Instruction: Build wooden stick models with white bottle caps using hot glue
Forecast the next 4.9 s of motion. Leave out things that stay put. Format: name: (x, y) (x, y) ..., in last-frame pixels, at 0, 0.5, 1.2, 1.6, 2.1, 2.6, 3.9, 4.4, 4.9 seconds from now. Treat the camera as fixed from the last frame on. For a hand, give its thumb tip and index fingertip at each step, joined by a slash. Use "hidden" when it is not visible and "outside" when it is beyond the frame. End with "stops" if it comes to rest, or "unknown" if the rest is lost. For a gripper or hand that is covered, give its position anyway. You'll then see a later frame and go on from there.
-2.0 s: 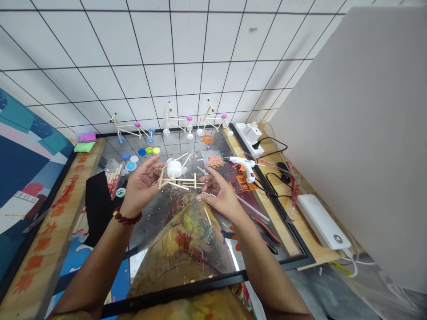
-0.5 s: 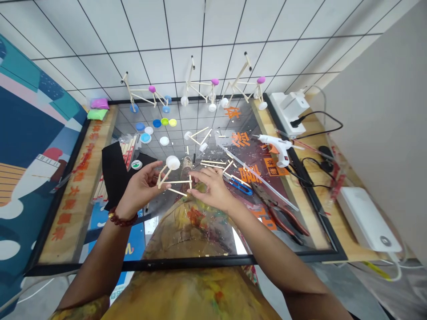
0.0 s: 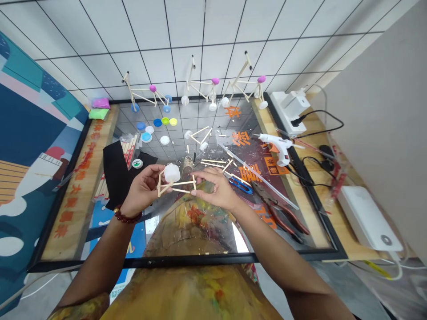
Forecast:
wooden stick frame with white bottle cap: (175, 180) (176, 184) (175, 186) (176, 186) (177, 187) (177, 187) (168, 173) (159, 154) (154, 163)
left hand: (174, 191)/(167, 171) (176, 194)/(171, 174) (177, 195)/(171, 175) (175, 194)/(172, 175) (175, 195)/(174, 176) (176, 195)/(174, 176) (166, 183)/(168, 160) (166, 157)/(162, 147) (157, 159)/(162, 157)
right hand: (191, 192)/(190, 177) (193, 193)/(193, 179) (195, 193)/(194, 178) (197, 194)/(194, 178) (197, 196)/(194, 178) (198, 196)/(194, 178) (196, 193)/(198, 165) (198, 184)/(199, 166) (199, 182)/(198, 169)

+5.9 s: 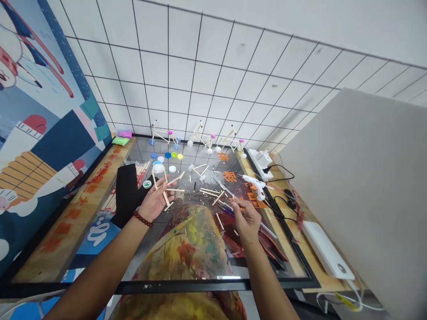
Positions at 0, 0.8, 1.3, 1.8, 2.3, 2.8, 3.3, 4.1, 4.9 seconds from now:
wooden stick frame with white bottle cap: (165, 182) (169, 188) (171, 188) (172, 190) (168, 192) (171, 193) (174, 198) (174, 197) (187, 207)
short wooden stick: (220, 221) (220, 221) (216, 207) (234, 216) (207, 200) (220, 190) (199, 191) hidden (191, 199)
left hand: (169, 184)/(169, 178) (175, 192)/(175, 184) (178, 201)/(175, 183) (178, 199)/(176, 183) (176, 197)/(178, 186) (179, 198)/(180, 191) (181, 205)/(187, 195) (179, 205)/(182, 194) (187, 220)/(195, 203)
right hand: (233, 203)/(230, 202) (221, 220)/(222, 222) (216, 221)/(215, 211) (232, 211)/(230, 210) (204, 204)/(205, 197) (221, 186)/(220, 188) (198, 200)/(201, 194) (303, 255)/(288, 242) (193, 204)/(195, 201)

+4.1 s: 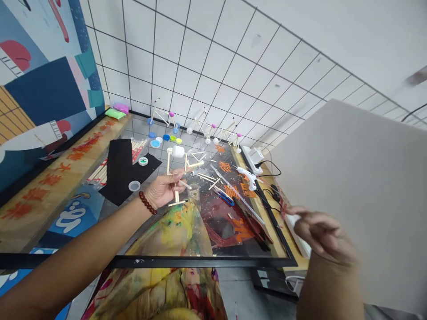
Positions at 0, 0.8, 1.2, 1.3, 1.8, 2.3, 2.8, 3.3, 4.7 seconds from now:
wooden stick frame with white bottle cap: (178, 169) (190, 182) (194, 177) (194, 176) (193, 174) (193, 174) (192, 174) (193, 176) (198, 180)
short wooden stick: hidden (193, 176) (227, 171) (229, 176) (222, 185) (208, 189) (204, 189) stops
left hand: (183, 177)/(187, 168) (193, 191)/(200, 177) (194, 185)/(190, 178) (194, 184)/(189, 176) (189, 181)/(186, 166) (189, 181)/(186, 167) (189, 181)/(185, 167) (189, 182)/(186, 168) (191, 189)/(192, 170)
right hand: (301, 227)/(284, 219) (197, 180)/(198, 178) (228, 177)/(230, 176) (232, 180)/(232, 179) (226, 179)/(223, 183) (208, 188)/(207, 191) (205, 189)/(201, 190) stops

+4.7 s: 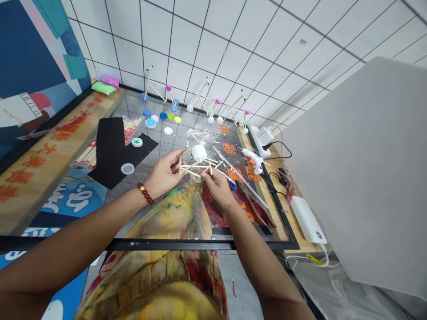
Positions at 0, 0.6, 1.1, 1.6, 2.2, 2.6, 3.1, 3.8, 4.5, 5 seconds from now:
wooden stick frame with white bottle cap: (196, 163) (196, 164) (197, 164) (195, 160) (195, 159) (196, 159) (195, 161) (190, 158) (191, 159) (191, 153)
short wooden stick: (204, 172) (202, 173) (203, 172) (203, 172) (203, 173) (208, 170) (205, 172) (206, 170) (211, 168) (206, 171)
left hand: (189, 172)/(190, 151) (188, 171)/(189, 152) (188, 171)/(190, 152) (188, 170)/(186, 148) (187, 170)/(186, 150) (188, 170)/(187, 150) (191, 169)/(185, 147) (191, 171)/(183, 155) (191, 170)/(185, 154) (181, 160)/(170, 143)
right hand: (202, 173)/(199, 177) (202, 176)/(199, 176) (202, 175)/(198, 174) (201, 175)/(199, 175) (200, 174)/(206, 168) (204, 172)/(208, 168) (201, 175)/(202, 174) (201, 173)/(201, 176) (198, 177)/(202, 181) (204, 170)/(203, 176)

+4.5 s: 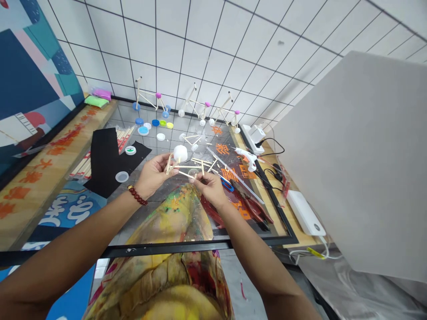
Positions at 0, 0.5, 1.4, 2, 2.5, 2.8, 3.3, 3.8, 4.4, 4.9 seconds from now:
wooden stick frame with white bottle cap: (183, 163) (182, 157) (181, 152) (182, 153) (186, 154) (184, 154) (182, 155) (176, 172) (174, 169) (177, 167)
short wooden stick: (203, 170) (199, 173) hidden hidden hidden hidden hidden (212, 168) (205, 177) (210, 173)
left hand: (182, 174)/(176, 158) (172, 165)/(161, 149) (197, 164)/(193, 165) (197, 165)/(193, 166) (198, 167)/(193, 168) (197, 167)/(192, 168) (195, 167)/(191, 167) (198, 170)/(195, 170) (191, 167)/(187, 167) (193, 167)/(188, 167)
right hand: (191, 180)/(195, 184) (196, 172)/(196, 179) (197, 172)/(194, 174) (195, 174)/(192, 172) (200, 169)/(197, 169) (199, 169)/(197, 168) (201, 167)/(198, 170) (213, 165)/(207, 167) (194, 180)/(195, 181) (200, 173)/(202, 179)

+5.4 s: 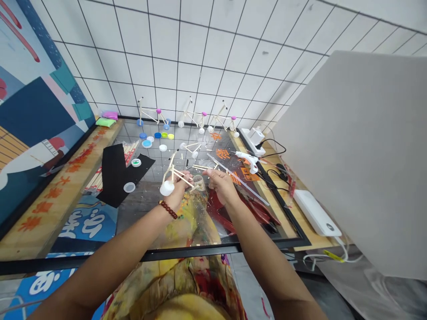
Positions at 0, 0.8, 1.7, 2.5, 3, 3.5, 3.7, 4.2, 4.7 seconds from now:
wooden stick frame with white bottle cap: (173, 178) (178, 167) (187, 155) (185, 162) (195, 172) (196, 175) (197, 175) (197, 175) (196, 172)
short wooden stick: (208, 174) (213, 170) (213, 175) (215, 175) (229, 174) (227, 176) (229, 175) (229, 175) (226, 173)
left hand: (193, 174)/(189, 174) (198, 176)/(193, 177) (204, 183)/(199, 176) (193, 173)/(184, 163) (197, 184)/(187, 168) stops
right hand: (208, 169)/(204, 176) (208, 169)/(207, 174) (202, 173)/(202, 177) (207, 175)/(204, 177) (214, 180)/(214, 160) (214, 187)/(212, 167) (215, 186)/(212, 166) (216, 186)/(212, 166) (222, 181)/(214, 159)

